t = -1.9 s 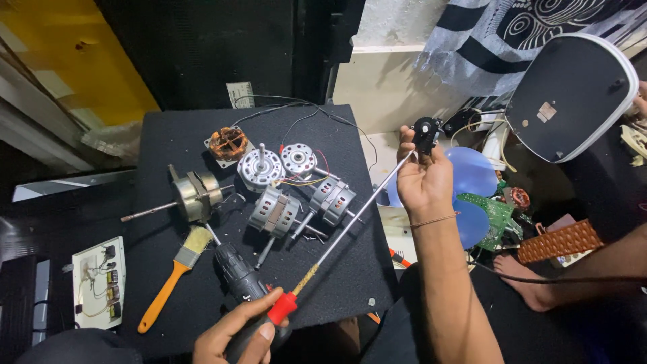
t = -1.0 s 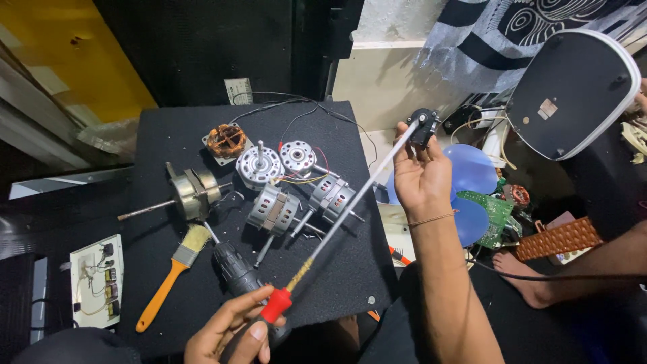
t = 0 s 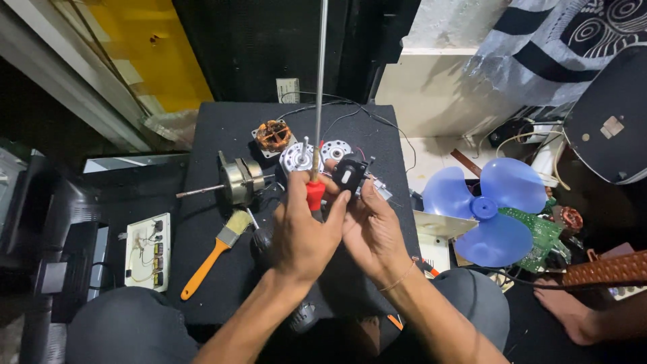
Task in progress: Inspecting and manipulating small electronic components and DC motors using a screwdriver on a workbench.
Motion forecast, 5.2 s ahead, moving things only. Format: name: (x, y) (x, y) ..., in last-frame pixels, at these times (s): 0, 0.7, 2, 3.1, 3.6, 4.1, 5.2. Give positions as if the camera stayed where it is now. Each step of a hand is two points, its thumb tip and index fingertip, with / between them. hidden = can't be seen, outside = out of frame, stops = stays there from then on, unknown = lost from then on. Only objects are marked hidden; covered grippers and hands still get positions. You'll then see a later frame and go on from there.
long screwdriver with red and black handle: (317, 131) (289, 129) (292, 130) (292, 135) (304, 136) (323, 142) (325, 142)
small black plastic gearbox with white shaft: (350, 173) (339, 170) (335, 172) (350, 166) (344, 168) stops
left hand: (344, 194)/(319, 184) (322, 194)/(303, 183) (326, 194)/(306, 183) (337, 198)/(312, 186) (332, 199)/(309, 192) (334, 194)/(316, 189) (340, 196)/(318, 187)
right hand: (364, 175)/(346, 162) (352, 169)/(341, 171) (350, 174)/(347, 172) (341, 182)/(344, 176) (336, 184)/(329, 168) (348, 182)/(339, 173) (346, 182)/(340, 171)

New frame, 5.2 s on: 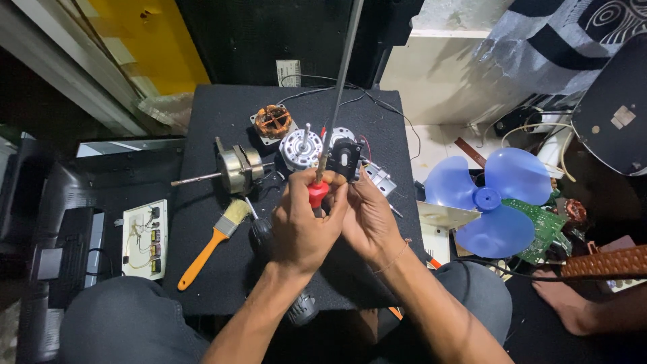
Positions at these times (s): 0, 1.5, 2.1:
long screwdriver with red and black handle: (330, 129) (305, 121) (313, 123)
small black plastic gearbox with white shaft: (346, 159) (351, 171) (361, 169)
right hand: (350, 172)/(344, 160) (364, 177)/(360, 179) (365, 178)/(361, 169)

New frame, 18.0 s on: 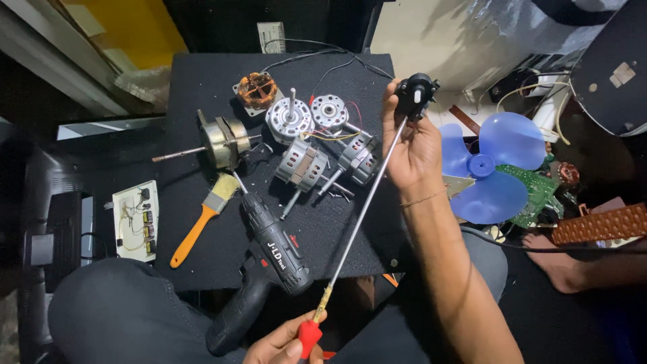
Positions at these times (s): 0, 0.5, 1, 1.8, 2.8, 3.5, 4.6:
long screwdriver with red and black handle: (346, 253) (344, 252) (346, 252) (349, 252) (344, 252) (338, 256) (194, 212)
small black plastic gearbox with white shaft: (416, 95) (417, 94) (415, 95) (425, 104) (426, 112) (429, 112) (416, 114)
right hand: (410, 101)/(404, 83) (406, 106)/(402, 84) (422, 105)/(423, 78) (457, 86)/(426, 90) (440, 101)/(415, 93) (439, 105)/(420, 93) (426, 104)/(406, 96)

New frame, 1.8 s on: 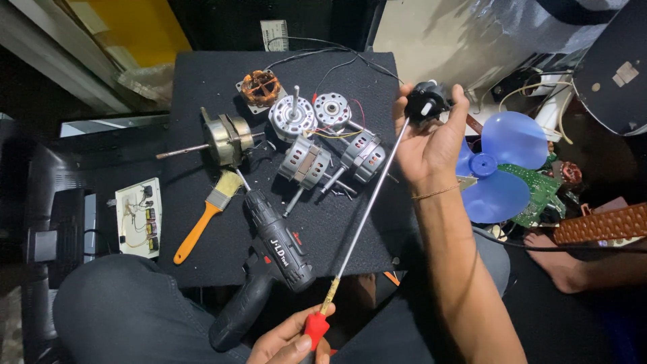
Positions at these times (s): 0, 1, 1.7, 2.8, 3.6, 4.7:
long screwdriver with red and black handle: (350, 251) (344, 251) (339, 255) (195, 211) (295, 111) (283, 129)
small black plastic gearbox with white shaft: (426, 103) (427, 111) (430, 112) (416, 114) (386, 138) (342, 178)
left hand: (308, 339)/(332, 306) (292, 336)/(326, 313) (300, 335)/(310, 300) (246, 328)/(239, 297) (316, 175)/(312, 169) (315, 200)/(300, 198)
right hand: (457, 86)/(427, 89) (441, 101)/(415, 92) (440, 105)/(421, 93) (427, 103)/(407, 95) (386, 115)/(361, 119) (330, 134)/(309, 172)

